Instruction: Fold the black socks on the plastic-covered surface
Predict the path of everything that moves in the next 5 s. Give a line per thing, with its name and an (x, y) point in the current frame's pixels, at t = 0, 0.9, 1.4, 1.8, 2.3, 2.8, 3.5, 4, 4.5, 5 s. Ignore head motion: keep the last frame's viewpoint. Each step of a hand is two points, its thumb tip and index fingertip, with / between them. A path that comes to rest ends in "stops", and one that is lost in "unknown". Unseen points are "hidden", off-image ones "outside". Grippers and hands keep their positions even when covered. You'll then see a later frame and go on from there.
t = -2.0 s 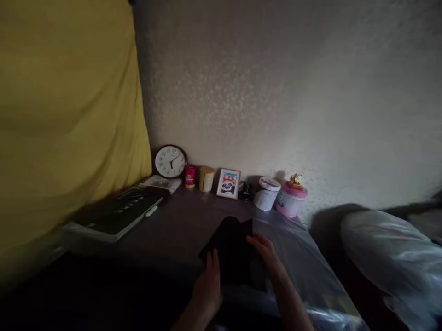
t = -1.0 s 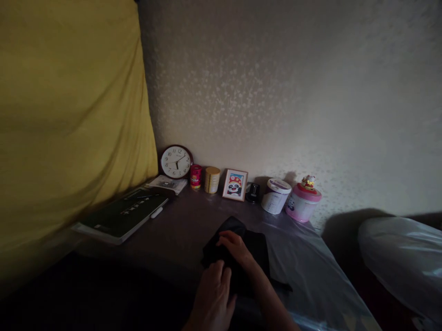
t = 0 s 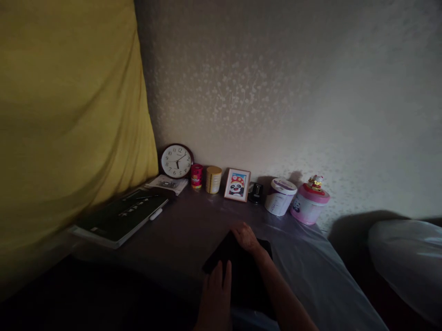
black folded fabric bundle with strap: (238, 262) (244, 266) (243, 268) (239, 264) (238, 265) (238, 265) (239, 262) (238, 257) (237, 253) (242, 261)
left hand: (223, 302)/(229, 263) (217, 314)/(229, 266) (218, 312)/(229, 267) (218, 310)/(228, 265) (216, 311)/(228, 268) (220, 302)/(231, 271) (231, 299)/(232, 273) (224, 291)/(234, 264) unknown
right hand: (233, 228)/(228, 232) (276, 251)/(272, 253) (262, 249)/(260, 249) (234, 233)/(234, 230) (227, 236)/(229, 231) (229, 236)/(230, 232) (221, 248)/(215, 245) (226, 249)/(219, 251) (244, 226)/(239, 226) (268, 254)/(264, 255)

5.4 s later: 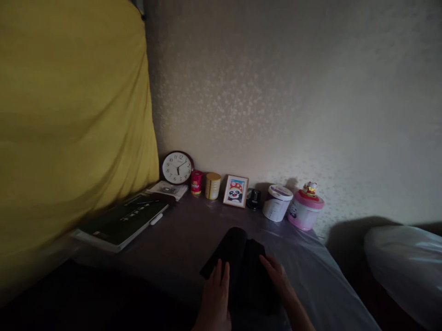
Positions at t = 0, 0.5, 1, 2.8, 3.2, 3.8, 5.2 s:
black folded fabric bundle with strap: (240, 267) (233, 259) (230, 263) (236, 265) (236, 264) (234, 263) (231, 262)
left hand: (219, 313)/(227, 264) (218, 289)/(226, 265) (215, 304)/(218, 275) (215, 302)/(226, 262) (210, 298)/(224, 259) (214, 302)/(223, 262) (226, 289)/(230, 266)
right hand: (262, 257)/(260, 259) (236, 232)/(236, 231) (224, 239)/(225, 235) unknown

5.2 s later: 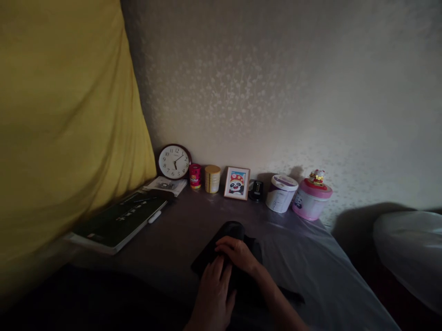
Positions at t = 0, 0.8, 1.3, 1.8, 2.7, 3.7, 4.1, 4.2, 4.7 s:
left hand: (229, 289)/(232, 265) (226, 294)/(229, 262) (215, 304)/(226, 259) (212, 299)/(222, 256) (213, 303)/(221, 259) (214, 299)/(217, 275) (226, 285)/(228, 281) (226, 283)/(228, 278) (217, 285)/(224, 258)
right hand: (221, 247)/(214, 247) (236, 226)/(231, 224) (260, 232)/(257, 231) (259, 241)/(254, 247) (245, 226)/(247, 237) (221, 252)/(217, 237) (215, 259)/(210, 248) (215, 253)/(209, 250) (219, 240)/(214, 242)

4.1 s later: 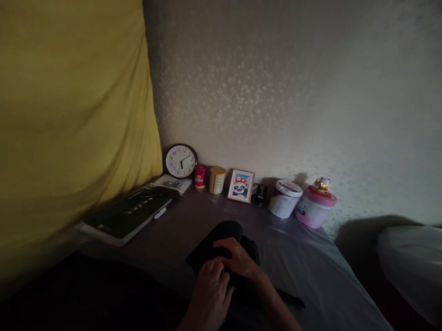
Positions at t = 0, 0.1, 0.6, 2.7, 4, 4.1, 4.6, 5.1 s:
left hand: (229, 284)/(230, 280) (229, 281)/(230, 277) (218, 284)/(227, 258) (211, 298)/(225, 254) (209, 298)/(218, 263) (208, 298)/(216, 267) (198, 298)/(203, 269) (209, 293)/(217, 262)
right hand: (218, 258)/(213, 247) (219, 252)/(213, 249) (222, 240)/(217, 242) (263, 255)/(256, 251) (223, 225)/(224, 221) (221, 227)/(222, 222) (214, 239)/(208, 233) (215, 239)/(206, 237)

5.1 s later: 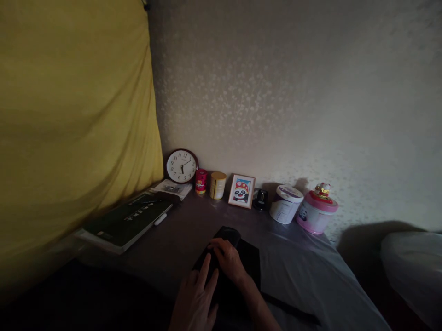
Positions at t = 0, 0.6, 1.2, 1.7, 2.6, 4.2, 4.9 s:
black folded fabric bundle with strap: (230, 268) (229, 264) (230, 265) (229, 272) (228, 277) (230, 278) (234, 277)
left hand: (211, 304)/(219, 270) (204, 301)/(217, 266) (205, 296)/(216, 266) (207, 306)/(212, 264) (207, 314)/(196, 274) unknown
right hand: (216, 247)/(208, 245) (212, 262)/(204, 261) (233, 227)/(227, 229) (229, 232)/(223, 230) (226, 230)/(225, 227) (227, 231)/(227, 236) (227, 231)/(225, 234)

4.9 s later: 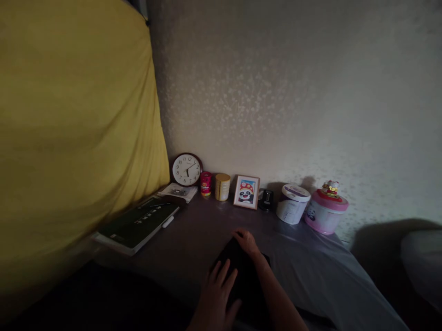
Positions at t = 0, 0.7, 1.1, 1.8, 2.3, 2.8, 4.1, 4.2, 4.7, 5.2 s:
black folded fabric bundle with strap: (240, 278) (240, 267) (243, 267) (244, 272) (242, 270) (241, 270) (242, 271) (243, 272) (239, 272) (237, 267)
left hand: (235, 300)/(238, 269) (224, 295)/(227, 271) (223, 306)/(227, 266) (224, 313)/(226, 269) (224, 311)/(227, 272) (222, 301)/(223, 272) (220, 306)/(225, 269) (220, 306)/(224, 268) (221, 311)/(221, 268) (221, 310)/(224, 272)

